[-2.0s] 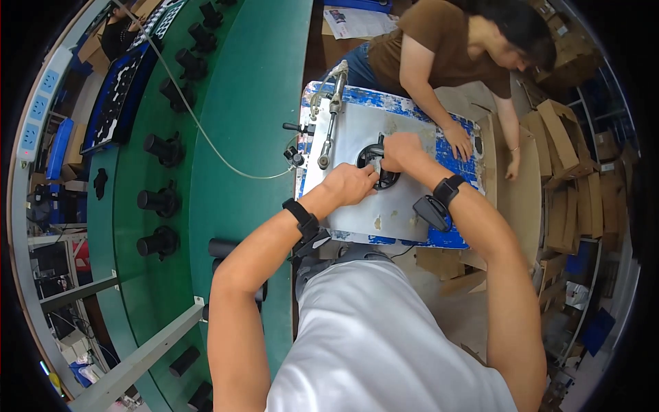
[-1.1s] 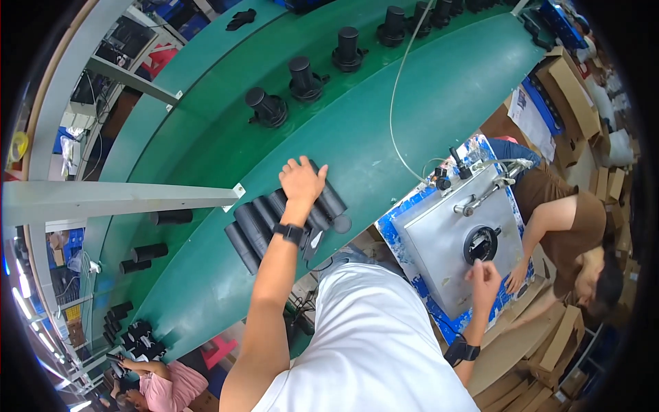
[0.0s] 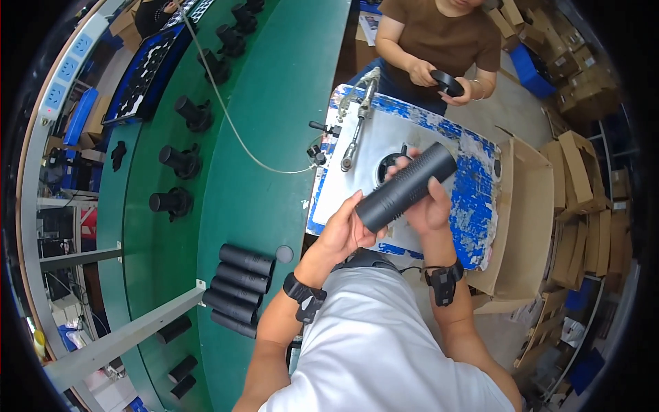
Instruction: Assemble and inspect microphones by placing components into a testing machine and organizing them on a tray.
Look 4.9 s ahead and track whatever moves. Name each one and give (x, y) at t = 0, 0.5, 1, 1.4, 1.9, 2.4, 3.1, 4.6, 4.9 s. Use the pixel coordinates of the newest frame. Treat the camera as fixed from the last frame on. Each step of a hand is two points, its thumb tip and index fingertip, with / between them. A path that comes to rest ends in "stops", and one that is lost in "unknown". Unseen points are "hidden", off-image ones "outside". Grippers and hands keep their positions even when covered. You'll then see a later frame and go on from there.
black cylindrical microphone: (406, 187) (417, 193) (413, 159) (407, 165) (402, 170) (403, 166) (341, 192) (166, 205) (166, 205)
left hand: (358, 193)/(384, 204) (368, 194)/(392, 207) (363, 212)/(372, 213) (364, 214)/(374, 214) (349, 203)/(356, 202) (320, 126)/(315, 127) (347, 205)/(328, 151) (337, 211)/(331, 189) (336, 213)/(334, 194)
right hand: (431, 183)/(410, 149) (455, 199)/(441, 165) (426, 170)/(437, 147) (396, 178)/(414, 159) (397, 183)/(412, 163) (400, 185)/(409, 162) (337, 227)/(333, 148) (366, 250)/(365, 246) (372, 249)/(374, 248)

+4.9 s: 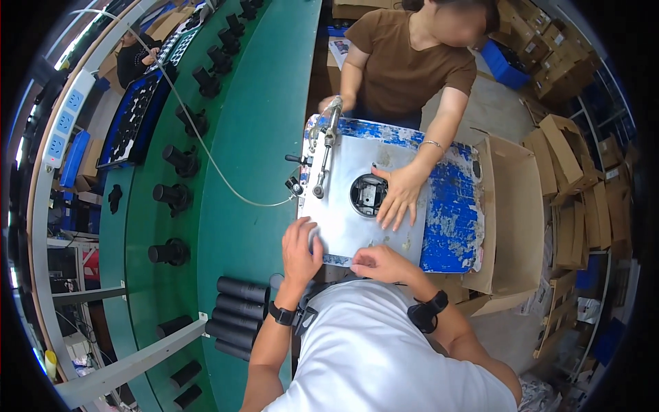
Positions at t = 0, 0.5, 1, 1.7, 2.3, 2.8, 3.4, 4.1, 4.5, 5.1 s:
black cylindrical microphone: (175, 327) (175, 327) (175, 327) (175, 327) (280, 257) (386, 192) (373, 187) (362, 182) (365, 184) (369, 188)
left hand: (317, 239)/(313, 221) (366, 223)/(361, 211) (375, 216)/(365, 208) (159, 286)/(146, 291) (254, 250)/(248, 198) (347, 218)/(369, 223) (345, 235)/(352, 231) (344, 239)/(353, 235) (339, 242)/(346, 240) (289, 161)/(288, 154)
right hand: (355, 268)/(358, 267) (379, 195)/(393, 192) (384, 185)/(396, 185) (413, 183)/(418, 198) (300, 232)/(272, 241) (425, 189)/(413, 159) (367, 196)/(380, 175) (368, 192)/(378, 170) (371, 198)/(382, 176) (373, 202)/(385, 178)

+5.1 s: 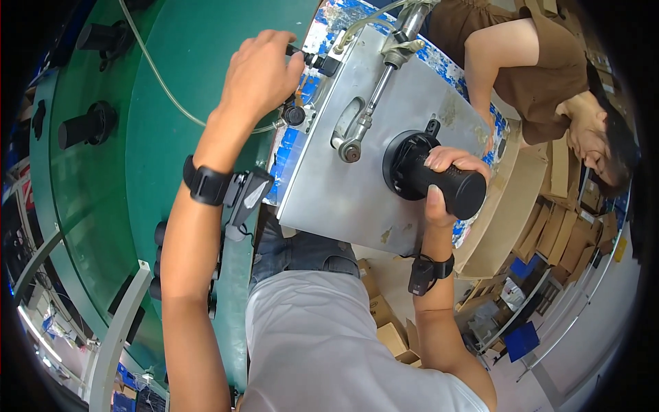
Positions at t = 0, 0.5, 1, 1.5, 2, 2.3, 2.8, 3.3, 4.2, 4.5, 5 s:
black cylindrical microphone: (445, 182) (448, 186) (485, 328) (126, 180) (96, 203) (79, 151) stops
black shock mount ring: (409, 165) (409, 165) (384, 247) (151, 170) (113, 190) (97, 142) stops
left hand: (290, 52)/(288, 38) (295, 56)/(286, 59) (253, 166)/(241, 114) (139, 207)/(114, 206) (90, 198)/(82, 219) (108, 212)/(86, 216) (304, 162)/(284, 137) (305, 159)/(283, 135) (306, 161)/(283, 137) (304, 171)/(288, 148) (383, 182)/(381, 159)
right hand: (427, 187)/(461, 165) (429, 185)/(461, 162) (454, 346)/(530, 250) (220, 254)/(191, 197) (315, 233)/(303, 206) (313, 247)/(315, 240) (377, 245)/(377, 242) (378, 241)/(380, 238) (379, 240)/(380, 238) (380, 240)/(381, 237) (409, 144)/(428, 142)

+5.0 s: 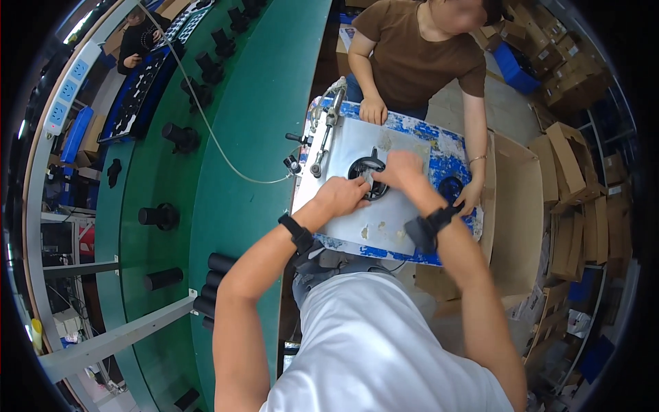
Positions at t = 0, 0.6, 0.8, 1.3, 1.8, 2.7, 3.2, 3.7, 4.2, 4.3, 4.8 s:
black cylindrical microphone: (164, 278) (164, 278) (164, 278) (169, 269) (308, 218) (384, 168) (388, 172) (390, 182) (395, 185) (393, 184) (390, 173)
left hand: (365, 204)/(360, 189) (373, 200)/(362, 191) (371, 199)/(367, 185) (160, 256)/(151, 263) (250, 172)/(263, 144) (331, 212)/(332, 209) (330, 211)/(332, 208) (314, 201)/(318, 195) (294, 138)/(293, 131) (294, 139)/(293, 133) (295, 143)/(292, 139)
right hand: (375, 173)/(391, 170) (387, 164)/(396, 158) (389, 165)/(405, 171) (411, 151)/(416, 168) (312, 167)/(274, 196) (370, 170)/(378, 147) (370, 178)/(375, 157) (366, 180)/(375, 160) (368, 179)/(381, 159) (367, 179)/(379, 159) (369, 172)/(376, 152)

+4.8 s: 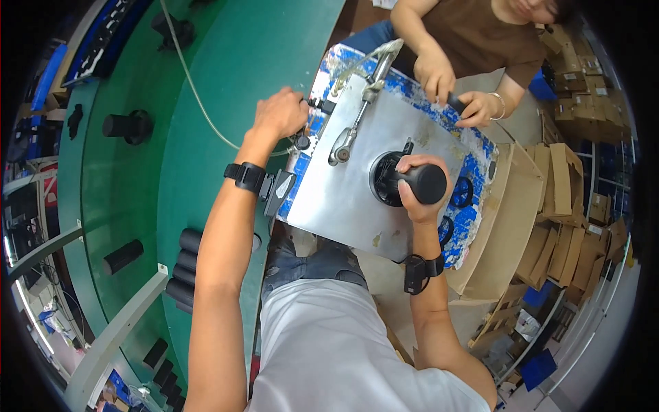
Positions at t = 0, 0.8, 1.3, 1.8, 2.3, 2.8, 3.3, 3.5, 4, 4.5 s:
black cylindrical microphone: (418, 182) (354, 261) (369, 295) (246, 306) (145, 264) (134, 245) (139, 172) (113, 150) (114, 140) (114, 140)
black shock mount ring: (391, 178) (318, 285) (308, 297) (217, 291) (162, 265) (154, 234) (140, 185) (121, 163) (129, 140) (129, 140)
black shock mount ring: (456, 104) (456, 104) (456, 104) (456, 104) (456, 104) (456, 104) (456, 104) (456, 104) (456, 104) (391, 177)
left hand: (300, 107)/(296, 100) (308, 301)/(307, 191) (339, 312)/(249, 198) (257, 294)/(169, 260) (186, 302)/(132, 255) (155, 279)/(102, 265) (144, 242)/(110, 235) (153, 246)/(128, 242) (157, 232)/(149, 224) (371, 206)/(375, 191)
right hand: (400, 185)/(415, 162) (347, 408)/(324, 173) outside/(404, 196) (325, 380)/(339, 233) (162, 264)/(133, 145) (143, 159)/(130, 146) (132, 158)/(141, 132) (118, 160)/(104, 139) (137, 168)/(133, 148) (392, 174)/(409, 169)

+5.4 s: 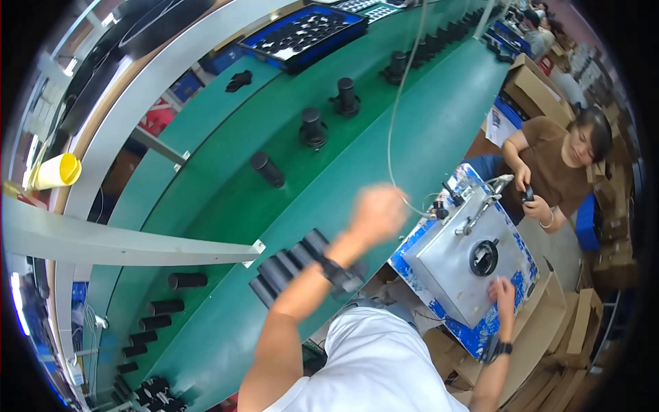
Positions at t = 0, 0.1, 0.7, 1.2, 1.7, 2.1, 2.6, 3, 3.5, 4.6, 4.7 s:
black cylindrical microphone: (268, 169) (268, 169) (420, 274) (505, 277) (515, 256) (506, 255) (505, 252) (502, 254) (506, 253) (467, 262) (467, 262)
black shock mount ring: (483, 257) (483, 257) (483, 257) (483, 257) (483, 257) (483, 257) (483, 257) (483, 257) (483, 257) (445, 302) (443, 302)
black valve lever: (448, 188) (448, 188) (448, 188) (448, 188) (448, 188) (448, 188) (448, 188) (450, 190) (450, 191) (492, 245) (492, 245)
left hand: (399, 206)/(397, 194) (308, 156)/(295, 147) (429, 226)/(439, 219) (464, 256)/(467, 283) (432, 268)/(436, 275) (423, 281)/(427, 286) (426, 246)/(429, 250) (447, 187)/(443, 182) (444, 190)/(435, 189) (405, 278)/(443, 257) (407, 276)/(443, 258)
right hand: (495, 280)/(493, 287) (497, 295)/(492, 301) (453, 256)/(420, 255) (523, 290)/(525, 255) (501, 257)/(514, 242) (489, 248)/(504, 243) (493, 254)/(504, 245) (491, 258)/(503, 246) (496, 256)/(507, 247) (474, 317)/(525, 231) (472, 319)/(521, 232)

